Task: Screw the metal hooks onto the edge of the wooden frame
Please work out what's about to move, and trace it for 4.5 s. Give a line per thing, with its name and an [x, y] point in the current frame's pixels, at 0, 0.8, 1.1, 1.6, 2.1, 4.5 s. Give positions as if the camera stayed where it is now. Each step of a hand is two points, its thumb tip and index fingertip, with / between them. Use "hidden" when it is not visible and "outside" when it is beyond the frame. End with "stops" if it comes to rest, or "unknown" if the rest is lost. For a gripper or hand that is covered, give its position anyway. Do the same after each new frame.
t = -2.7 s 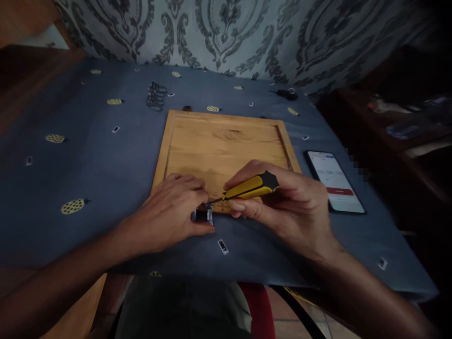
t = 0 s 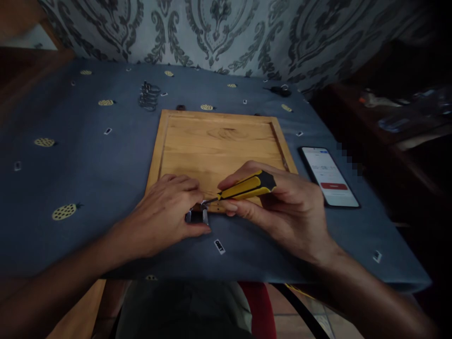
yellow and black screwdriver: [242, 189] [257, 187] [250, 185] [256, 189] [283, 179] [259, 190]
right hand: [216, 206]/[227, 208] [227, 197]/[233, 198] [221, 198]/[228, 198] [227, 201]/[238, 208] [244, 192]/[253, 203] [236, 203]/[239, 203]

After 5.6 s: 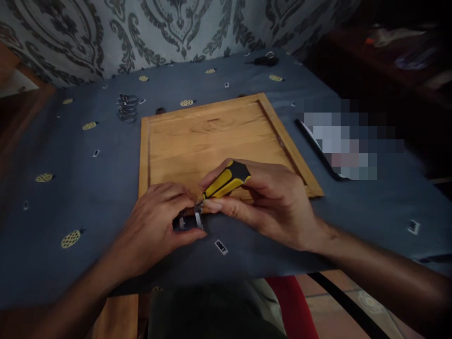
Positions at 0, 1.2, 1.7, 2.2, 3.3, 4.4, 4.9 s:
yellow and black screwdriver: [224, 183] [224, 200] [246, 160] [240, 174] [213, 209] [245, 181] [229, 183]
left hand: [202, 226]/[198, 212] [202, 222]/[197, 214] [203, 227]/[195, 213] [204, 227]/[195, 214] [210, 232]/[198, 212] [207, 231]/[198, 213] [204, 226]/[198, 213]
right hand: [204, 205]/[212, 203] [194, 215]/[213, 215] [214, 184]/[217, 161] [214, 199]/[215, 191] [206, 228]/[188, 203] [232, 194]/[217, 178] [211, 199]/[208, 190]

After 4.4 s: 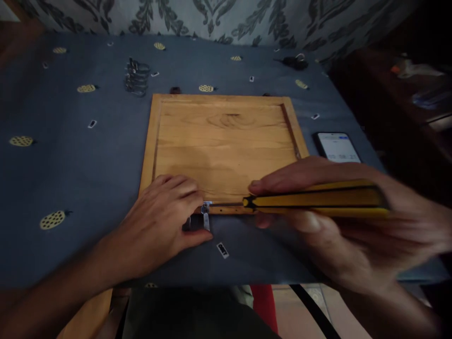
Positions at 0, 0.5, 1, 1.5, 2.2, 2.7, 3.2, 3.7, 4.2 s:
yellow and black screwdriver: [304, 201] [280, 198] [292, 207] [284, 210] [263, 209] [260, 207] [259, 205] [257, 202] [281, 199]
left hand: [209, 231]/[203, 212] [208, 226]/[203, 212] [207, 224]/[206, 210] [209, 226]/[201, 213] [208, 224]/[206, 212] [206, 220]/[213, 208] [206, 221]/[203, 219] [201, 221]/[200, 216] [204, 222]/[204, 212]
right hand: [273, 209]/[264, 189] [249, 211]/[250, 201] [260, 217]/[264, 213] [251, 225]/[249, 214] [237, 229]/[239, 223] [231, 230]/[223, 197] unknown

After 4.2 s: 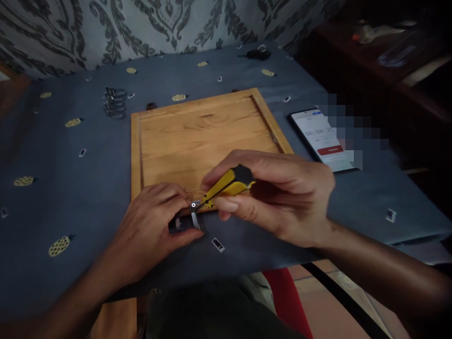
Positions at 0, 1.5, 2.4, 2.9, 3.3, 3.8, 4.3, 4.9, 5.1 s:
yellow and black screwdriver: [226, 186] [217, 198] [236, 177] [226, 181] [218, 191] [213, 193] [229, 186] [219, 186] [218, 190]
right hand: [206, 202]/[210, 194] [190, 218]/[214, 215] [211, 193]/[227, 197] [204, 196]/[214, 192] [192, 208]/[204, 200] [187, 209]/[212, 210] [196, 205]/[229, 204] [194, 203]/[213, 200] [188, 204]/[210, 200]

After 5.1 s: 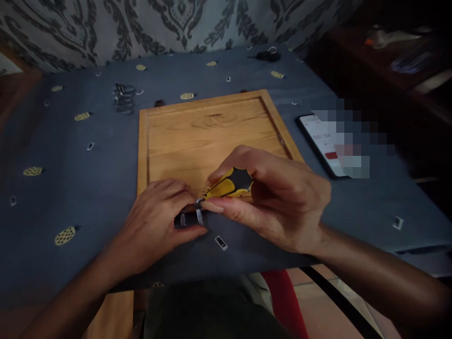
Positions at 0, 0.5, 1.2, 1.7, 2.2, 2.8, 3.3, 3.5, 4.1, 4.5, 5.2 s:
yellow and black screwdriver: [228, 186] [243, 191] [232, 195] [228, 197] [234, 196] [243, 186] [232, 188] [229, 190] [247, 189] [252, 190] [241, 203]
right hand: [199, 198]/[220, 195] [210, 210]/[240, 207] [200, 208]/[228, 208] [206, 218]/[201, 195] [212, 214]/[211, 197] [220, 197]/[216, 185] [208, 201]/[210, 191] [202, 207]/[220, 202] [220, 202]/[223, 190] [226, 201]/[227, 189] [216, 223]/[214, 202]

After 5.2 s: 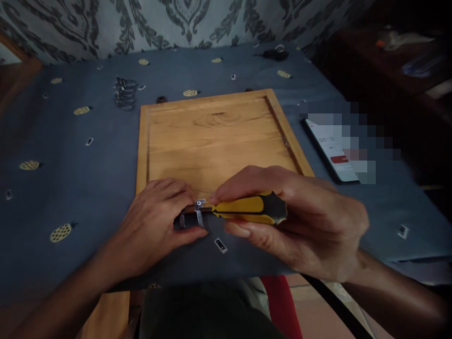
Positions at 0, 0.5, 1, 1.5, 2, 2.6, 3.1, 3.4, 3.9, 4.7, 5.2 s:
yellow and black screwdriver: [246, 208] [237, 205] [230, 206] [229, 209] [233, 208] hidden [254, 184] [243, 186] [236, 197] [256, 194] [242, 206]
right hand: [218, 228]/[217, 206] [217, 223]/[202, 203] [201, 228]/[208, 212] [198, 223]/[205, 213] [211, 226]/[197, 208] [256, 189]/[260, 186] [225, 196]/[226, 197] [218, 202]/[225, 195] [208, 213]/[213, 200] [220, 205]/[223, 202] [208, 226]/[211, 208]

